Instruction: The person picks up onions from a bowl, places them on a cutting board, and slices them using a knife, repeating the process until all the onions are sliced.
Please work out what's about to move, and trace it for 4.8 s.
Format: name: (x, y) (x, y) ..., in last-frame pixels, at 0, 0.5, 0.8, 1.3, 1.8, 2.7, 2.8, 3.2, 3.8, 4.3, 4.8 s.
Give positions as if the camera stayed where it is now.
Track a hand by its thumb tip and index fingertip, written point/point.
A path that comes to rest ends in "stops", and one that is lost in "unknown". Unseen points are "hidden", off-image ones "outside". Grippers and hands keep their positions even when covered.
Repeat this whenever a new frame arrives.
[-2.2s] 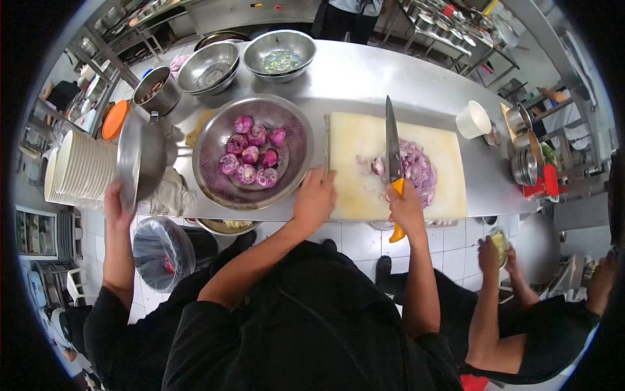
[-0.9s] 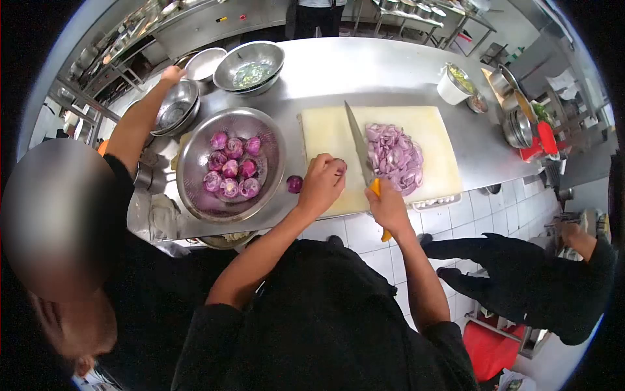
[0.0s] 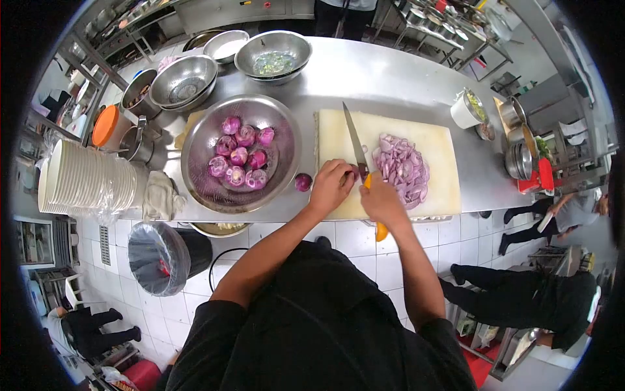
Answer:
chef's knife with orange handle: (362, 168) (362, 166) (362, 166) (363, 172) (362, 167) (372, 171) (376, 171) (372, 173) (357, 172) (362, 174) (355, 172)
left hand: (352, 176)/(351, 169) (350, 177)/(348, 172) (351, 173)/(350, 168) (350, 174)/(350, 169) (350, 176)/(349, 171) (353, 175)/(358, 167) (356, 175)/(364, 168) (350, 172)/(349, 172) stops
right hand: (362, 187)/(372, 184) (365, 189)/(373, 186) (364, 187)/(373, 182) (363, 189)/(371, 184) (364, 192)/(372, 188) (370, 194)/(378, 189) (375, 194)/(384, 190) (371, 195)/(382, 189) (355, 194)/(364, 192) (360, 194)/(368, 190) (352, 192)/(361, 188)

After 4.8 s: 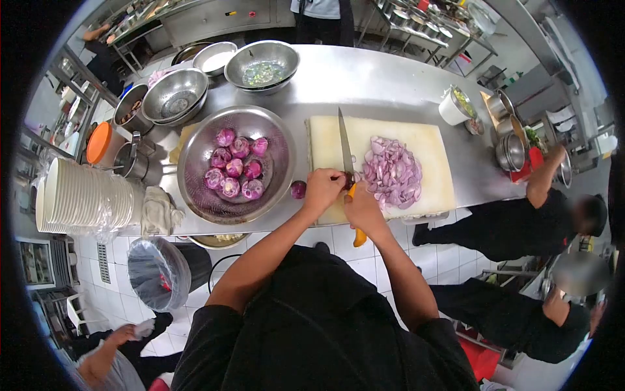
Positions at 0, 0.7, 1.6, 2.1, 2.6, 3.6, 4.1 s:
chef's knife with orange handle: (350, 176) (350, 175) (366, 166) (358, 183) (361, 178) (349, 172) (359, 176)
dark purple onion half: (298, 190) (298, 190) (298, 190) (301, 191) (341, 178) stops
left hand: (343, 176)/(341, 175) (341, 177)/(342, 177) (343, 184)/(343, 177) (304, 201)/(303, 183) (344, 185)/(343, 170) (337, 179)/(338, 173) (338, 179)/(339, 175)
right hand: (347, 196)/(356, 191) (347, 195)/(356, 192) (363, 188)/(372, 185) (360, 206)/(365, 203) (363, 198)/(369, 192) (353, 194)/(360, 190) (358, 194)/(365, 190)

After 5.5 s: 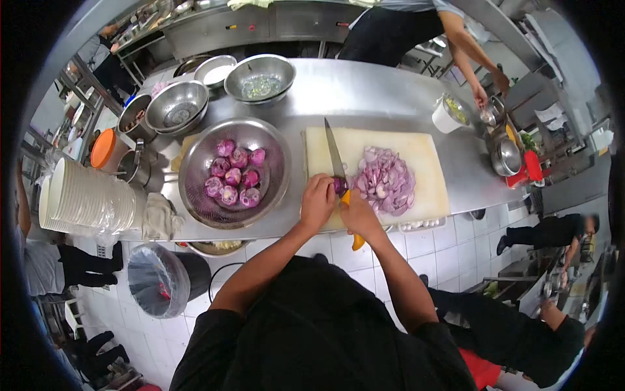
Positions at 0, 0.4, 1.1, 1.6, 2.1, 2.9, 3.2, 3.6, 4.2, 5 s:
chef's knife with orange handle: (341, 183) (357, 185) (339, 184) (342, 184) (336, 184) (339, 190) (334, 184) (341, 193) (340, 194) (337, 185)
right hand: (342, 205)/(349, 202) (357, 205)/(365, 199) (342, 207)/(350, 201) (344, 206)/(352, 201) (340, 207)/(347, 202) (342, 209)/(349, 205) (336, 209)/(344, 202) (345, 210)/(351, 207) (347, 214)/(350, 211) (341, 205)/(349, 200)

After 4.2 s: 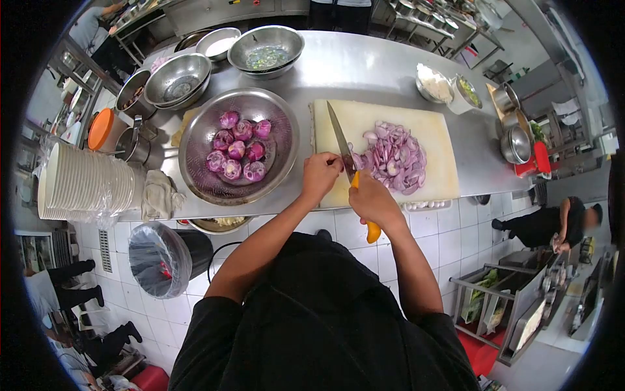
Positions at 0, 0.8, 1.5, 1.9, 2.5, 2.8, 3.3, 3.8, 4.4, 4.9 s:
chef's knife with orange handle: (351, 169) (347, 159) (357, 163) (367, 160) (366, 160) stops
peeled red onion: (263, 128) (263, 128) (263, 128) (288, 136) (331, 150) (353, 158) (353, 160) (352, 158) (354, 161) (341, 152)
left hand: (339, 160)/(340, 165) (342, 160)/(341, 159) (270, 156)/(265, 141) (267, 135)/(264, 121) (346, 166)/(359, 151) (348, 172)/(355, 152) (350, 163)/(349, 155) (351, 162)/(349, 155) (356, 168)/(353, 155) (343, 156)/(342, 143)
right hand: (358, 190)/(361, 187) (351, 180)/(359, 176) (361, 188)/(367, 181) (369, 186)/(377, 178) (368, 186)/(376, 180) (370, 184)/(378, 180) (368, 183)/(377, 174) (366, 182)/(377, 175) (362, 178)/(370, 177) (363, 176)/(373, 173)

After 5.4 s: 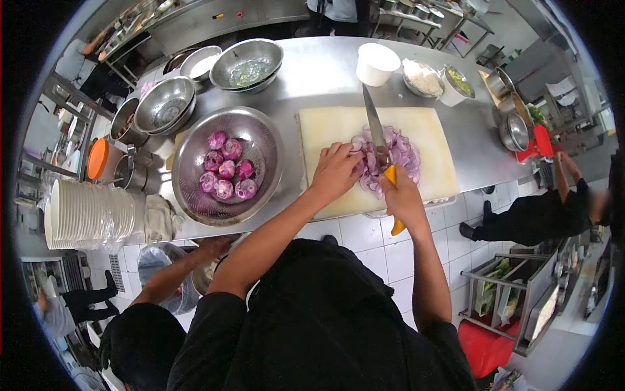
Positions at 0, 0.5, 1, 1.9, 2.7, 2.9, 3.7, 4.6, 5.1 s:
chef's knife with orange handle: (384, 157) (380, 169) (359, 179) (363, 177) (358, 166) (356, 171) (357, 168) (349, 169) (353, 164)
peeled red onion: (332, 166) (335, 171) (339, 176) (349, 175) (349, 173) (349, 172) (348, 172) (346, 173) (352, 166)
left hand: (357, 173)/(360, 157) (341, 160)/(351, 148) (339, 180)/(340, 170) (346, 183)/(350, 169) (346, 173)/(344, 168) (344, 173)/(343, 168) (343, 174)/(342, 170) (343, 173)/(344, 168) (348, 176)/(352, 171)
right hand: (381, 179)/(389, 178) (380, 191)/(389, 191) (362, 198)/(371, 194) (364, 196)/(372, 193) (359, 187)/(367, 184) (356, 191)/(363, 188) (358, 189)/(365, 185) (351, 189)/(359, 182) (359, 189)/(366, 185)

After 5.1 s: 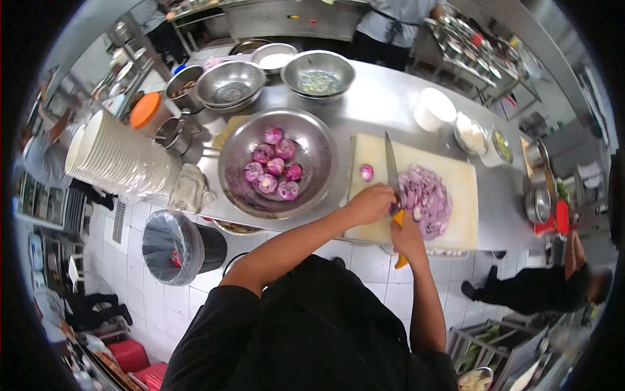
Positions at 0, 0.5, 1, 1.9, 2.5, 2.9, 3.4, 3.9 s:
peeled red onion: (394, 199) (383, 205) hidden hidden hidden (379, 201) (384, 204) (390, 200)
left hand: (388, 207)/(392, 203) (378, 207)/(377, 208) (376, 205)/(378, 205) (377, 203)/(378, 201) (377, 203)/(377, 203) (377, 206)/(376, 209) (380, 205)/(378, 204) (389, 205)/(385, 201)
right hand: (394, 222)/(400, 220) (380, 223)/(387, 221) (384, 224)/(390, 220) (383, 222)/(390, 220) (376, 220)/(383, 217) (384, 222)/(391, 220) (384, 219)/(389, 218) (394, 217)/(398, 218)

